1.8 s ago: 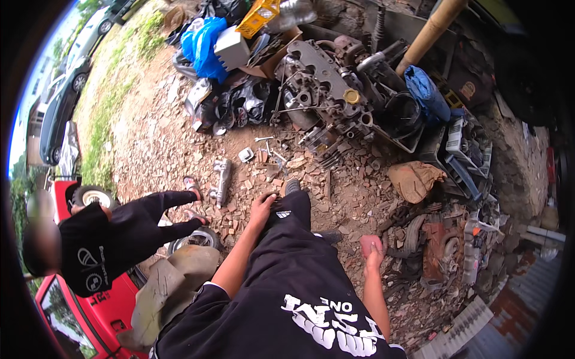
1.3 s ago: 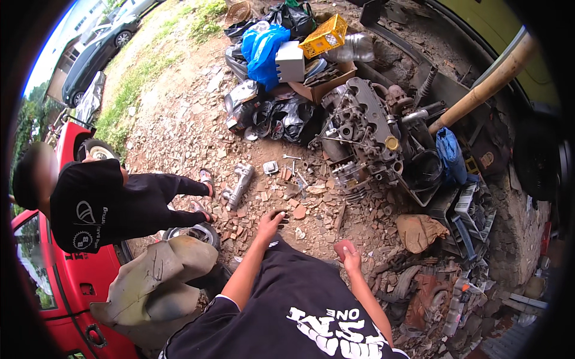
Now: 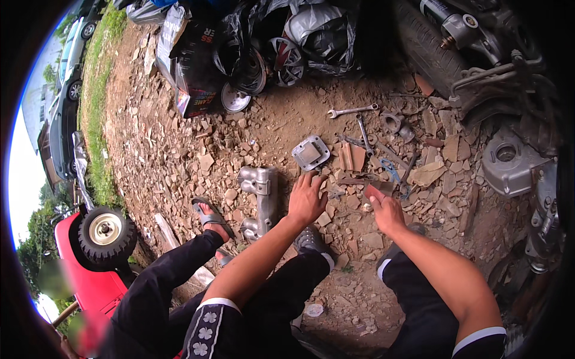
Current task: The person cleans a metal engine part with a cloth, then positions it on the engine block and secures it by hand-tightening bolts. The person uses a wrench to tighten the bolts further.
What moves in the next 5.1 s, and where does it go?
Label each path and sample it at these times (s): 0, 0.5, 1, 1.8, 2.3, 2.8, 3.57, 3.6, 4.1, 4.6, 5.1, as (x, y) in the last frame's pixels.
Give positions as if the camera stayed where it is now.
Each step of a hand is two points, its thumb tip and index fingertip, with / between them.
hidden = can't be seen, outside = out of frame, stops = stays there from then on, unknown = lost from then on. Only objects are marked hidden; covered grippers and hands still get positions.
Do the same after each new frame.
square metal engine cover with pipe fitting: (310, 153) (315, 155) (331, 159) (349, 136) (345, 144) (345, 141) (341, 151) (344, 154) (268, 229) (287, 266) (251, 293)
red sandpaper cloth: (375, 193) (352, 144) (362, 155) (401, 124) (369, 134) (365, 121) (428, 141) (428, 138) (410, 162) (305, 256) (272, 279)
left hand: (326, 194)/(324, 175) (321, 174)/(301, 143) (334, 142)/(347, 153) (332, 104)/(372, 115) (324, 107)/(369, 113) (305, 102)/(367, 106) (302, 114)/(374, 116) (308, 116)/(378, 118) (178, 218)/(283, 168) (259, 251)/(277, 219) (216, 286)/(230, 236)
right hand: (372, 199)/(374, 194) (353, 151)/(348, 141) (369, 166)/(360, 152) (405, 151)/(400, 126) (369, 170)/(366, 136) (373, 162)/(364, 126) (461, 144)/(438, 121) (460, 137)/(436, 116) (428, 191)/(411, 142) (324, 261)/(291, 262) (294, 287)/(258, 284)

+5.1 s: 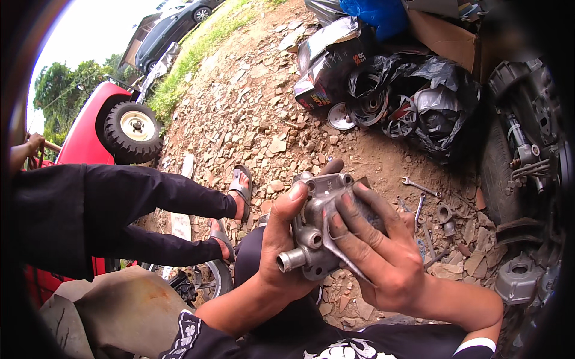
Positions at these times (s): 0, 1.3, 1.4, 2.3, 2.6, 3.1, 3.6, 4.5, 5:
square metal engine cover with pipe fitting: (321, 224) (338, 235) (337, 230) (358, 254) (347, 247) (344, 249) (361, 241) (438, 205) (456, 197)
red sandpaper cloth: (345, 229) (367, 209) (365, 238) (385, 243) (444, 229) (420, 215) (410, 223) (415, 231) (418, 235)
left hand: (297, 188)/(338, 165) (310, 195)/(357, 181) (308, 192)/(352, 178) (343, 211)/(378, 203) (303, 196)/(367, 192) (309, 211)/(363, 211) (335, 226)/(367, 203) (440, 183)/(439, 190) (458, 169)/(453, 175)
right hand: (350, 257)/(334, 221) (366, 248)/(361, 203) (362, 272)/(357, 232) (377, 278)/(374, 240) (443, 253)/(434, 219) (427, 225)/(411, 212) (406, 227)/(423, 213) (407, 206)/(400, 211) (461, 250)/(459, 248)

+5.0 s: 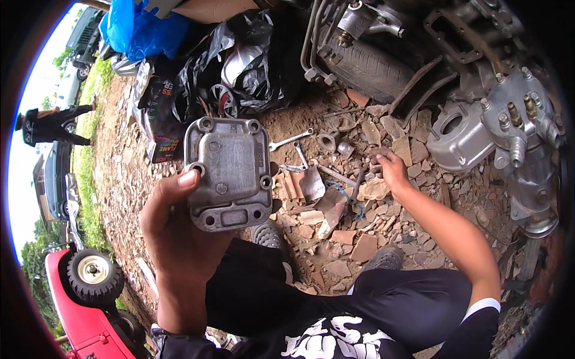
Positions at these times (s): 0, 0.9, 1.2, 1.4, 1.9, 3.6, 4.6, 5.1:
square metal engine cover with pipe fitting: (229, 173) (196, 211) (212, 223) (240, 233) (388, 106) (408, 52) (438, 45) (432, 53)
small steel bolts: (377, 164) (341, 168) (327, 170) (296, 135) hidden (376, 85) hidden hidden
left hand: (176, 172)/(223, 150) (155, 213)/(208, 181) (191, 254)/(230, 197) (224, 265)/(253, 205) (375, 149)/(359, 62) (410, 61)/(404, 38) (421, 43)/(419, 41) (427, 62)/(419, 45)
right hand: (378, 155)/(375, 155) (347, 175)/(349, 170) (328, 177)/(325, 168) (293, 139)/(292, 131) (285, 72)/(275, 64) (391, 84)/(394, 78) (451, 96)/(453, 93) (456, 83)/(458, 85)

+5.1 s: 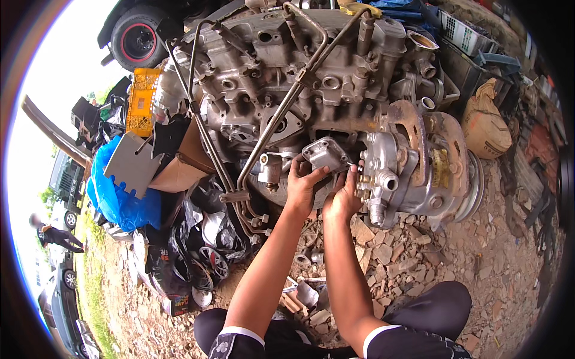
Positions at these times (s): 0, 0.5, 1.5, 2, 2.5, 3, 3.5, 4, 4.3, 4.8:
square metal engine cover with pipe fitting: (326, 156) (330, 148) (331, 140) (332, 140) (334, 140) (329, 145) (339, 162) (345, 144) (337, 144) (329, 142)
left hand: (325, 168)/(316, 156) (329, 158)/(320, 154) (330, 151)/(324, 144) (332, 148)/(314, 140) (334, 150)/(308, 142) (337, 153)/(308, 144) (329, 166)/(335, 144) (338, 153)/(325, 127) (334, 154)/(309, 137) (330, 151)/(311, 144)
right hand: (351, 166)/(357, 162) (349, 153)/(355, 144) (356, 160)/(361, 153) (355, 153)/(361, 148) (355, 151)/(357, 148) (358, 158)/(358, 154) (353, 168)/(352, 159) (342, 160)/(337, 149) (349, 159)/(345, 150) (346, 154)/(339, 151)

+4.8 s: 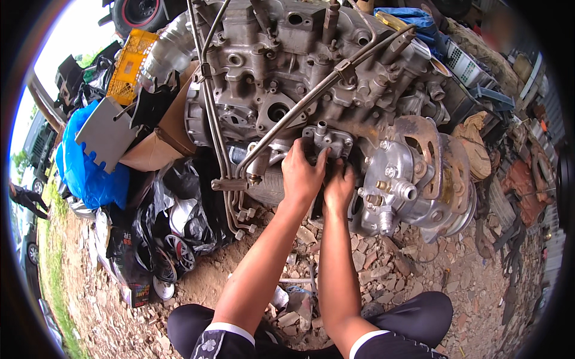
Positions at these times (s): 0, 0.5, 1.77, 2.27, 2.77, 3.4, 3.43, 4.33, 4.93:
small steel bolts: hidden hidden hidden hidden (346, 159) (337, 150) (337, 149) (333, 143) (333, 140)
left hand: (328, 151)/(310, 141) (338, 152)/(315, 142) (340, 153)/(313, 133) (343, 149)/(315, 130) (326, 148)/(315, 133) (323, 144)/(318, 130) (322, 143)/(318, 129) (320, 143)/(318, 133) (318, 141)/(317, 131)
right hand: (341, 157)/(334, 152) (341, 158)/(335, 152) (339, 155)/(333, 148) (338, 158)/(333, 152) (347, 158)/(346, 150) (335, 151)/(344, 150) (334, 151)/(343, 151) (332, 147)/(338, 147) (334, 141)/(334, 143)

